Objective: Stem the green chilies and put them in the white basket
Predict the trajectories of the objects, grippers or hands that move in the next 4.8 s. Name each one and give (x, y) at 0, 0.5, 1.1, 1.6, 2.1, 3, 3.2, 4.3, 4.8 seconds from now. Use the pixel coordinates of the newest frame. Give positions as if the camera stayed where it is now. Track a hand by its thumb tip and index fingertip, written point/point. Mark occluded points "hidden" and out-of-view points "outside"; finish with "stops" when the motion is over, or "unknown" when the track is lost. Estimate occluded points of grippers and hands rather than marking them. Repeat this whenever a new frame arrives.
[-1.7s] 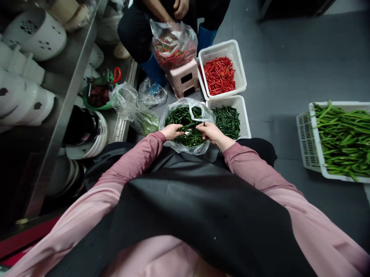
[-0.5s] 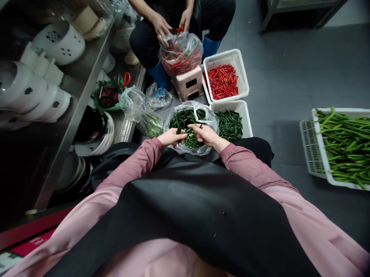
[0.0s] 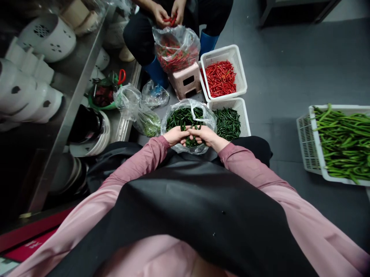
handful of green chilies: (194, 135) (196, 130) (195, 136) (205, 126) (203, 128) (204, 135) (216, 121) (202, 129) (202, 133)
left hand: (193, 133)/(196, 130) (193, 132)/(193, 137) (195, 143)/(197, 141) (193, 132)/(193, 138) (193, 134)/(191, 139) (201, 140)/(200, 145) (191, 133)/(191, 132) (197, 129)/(194, 134) (199, 140)/(198, 140)
right hand: (190, 128)/(193, 130) (194, 120)/(196, 123) (191, 133)/(191, 131) (200, 116)/(202, 119) (195, 121)/(198, 124) (197, 126)/(200, 128) (213, 115)/(212, 112) (193, 124)/(196, 125) (195, 126)/(197, 127)

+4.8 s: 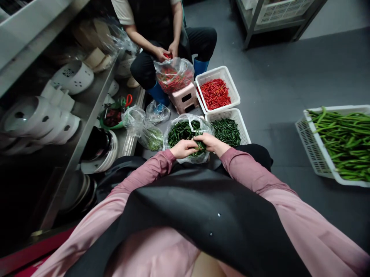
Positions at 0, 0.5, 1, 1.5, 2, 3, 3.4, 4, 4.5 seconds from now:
handful of green chilies: (200, 143) (200, 142) (205, 139) (209, 137) (208, 137) (210, 140) (202, 145) (199, 145) (198, 146)
left hand: (197, 150)/(197, 150) (193, 134)/(196, 132) (182, 139)/(184, 135) (190, 143)/(190, 142) (191, 145)/(191, 141) (191, 145)/(191, 144) (184, 143)/(184, 148) (191, 148)/(191, 153) (185, 147)/(188, 148)
right hand: (193, 137)/(195, 138) (191, 137)/(195, 137) (196, 134)/(199, 132) (203, 132)/(204, 130) (203, 131)/(204, 130) (203, 132)/(206, 131) (193, 141)/(198, 140) (191, 139)/(195, 140) (189, 143)/(194, 143)

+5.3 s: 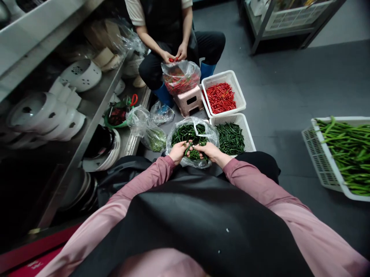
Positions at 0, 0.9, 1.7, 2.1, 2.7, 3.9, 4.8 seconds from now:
handful of green chilies: (202, 151) (217, 139) (202, 146) (210, 142) (210, 140) hidden hidden
left hand: (191, 143)/(192, 142) (188, 151)/(191, 150) (196, 149)/(194, 152) (198, 147)/(196, 150) (194, 148)/(193, 147) (191, 148)/(190, 147) (192, 146)/(193, 146)
right hand: (192, 146)/(196, 148) (212, 128)/(214, 130) (197, 150)/(197, 147) (205, 138)/(205, 135) (204, 144)/(205, 142) (231, 123)/(233, 123) (211, 131)/(211, 134)

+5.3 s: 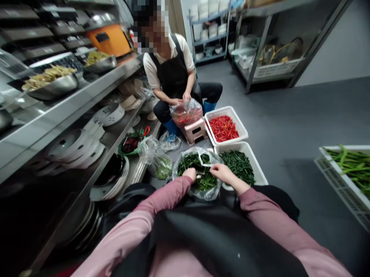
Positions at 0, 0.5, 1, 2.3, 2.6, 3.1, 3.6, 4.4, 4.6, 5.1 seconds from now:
handful of green chilies: hidden (200, 172) (205, 170) (199, 173) (205, 170) (208, 171) (209, 172) (210, 171) (210, 168) (206, 170)
right hand: (211, 169)/(211, 172) (201, 170)/(199, 171) (201, 168)/(203, 171) (198, 175)/(199, 174) (200, 167)/(202, 170) (205, 169)/(204, 169) (206, 171)/(206, 171) (207, 168)/(207, 169) (206, 167)/(206, 169) (201, 169)/(202, 170)

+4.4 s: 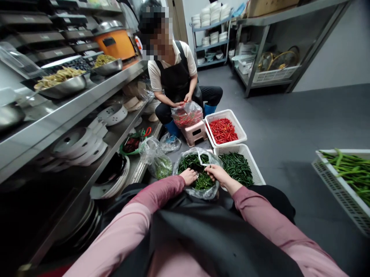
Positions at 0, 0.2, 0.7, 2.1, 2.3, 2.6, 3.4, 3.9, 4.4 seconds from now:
handful of green chilies: (209, 172) (209, 168) (205, 170) (206, 169) (206, 169) (200, 167) (205, 163) (207, 164) (204, 162)
left hand: (195, 178)/(196, 177) (193, 174)/(193, 175) (197, 169)/(197, 172) (199, 167)/(197, 171) (193, 165)/(192, 169) (196, 163)/(196, 168) (198, 161)/(197, 166) (198, 162)/(198, 167) (201, 162)/(199, 168)
right hand: (206, 169)/(206, 170) (205, 168)/(206, 169) (200, 169)/(201, 171) (199, 166)/(204, 167) (199, 166)/(204, 170) (197, 167)/(199, 171) (202, 161)/(204, 165) (203, 160)/(205, 162) (203, 160)/(203, 161)

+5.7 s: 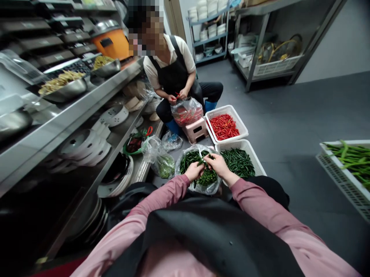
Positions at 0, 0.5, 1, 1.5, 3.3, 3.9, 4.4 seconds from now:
handful of green chilies: (208, 160) (209, 161) (216, 157) (202, 170) (212, 167) (210, 169) (217, 162)
left hand: (205, 163)/(204, 168) (198, 163)/(199, 168) (201, 161)/(202, 165) (197, 149)/(198, 153) (207, 172)/(207, 173) (212, 177)/(206, 183) (208, 179)/(208, 178)
right hand: (204, 157)/(205, 159) (203, 162)/(208, 165) (214, 150)/(217, 153) (196, 173)/(200, 173) (208, 161)/(211, 164) (208, 162)/(209, 165) (216, 156)/(218, 158)

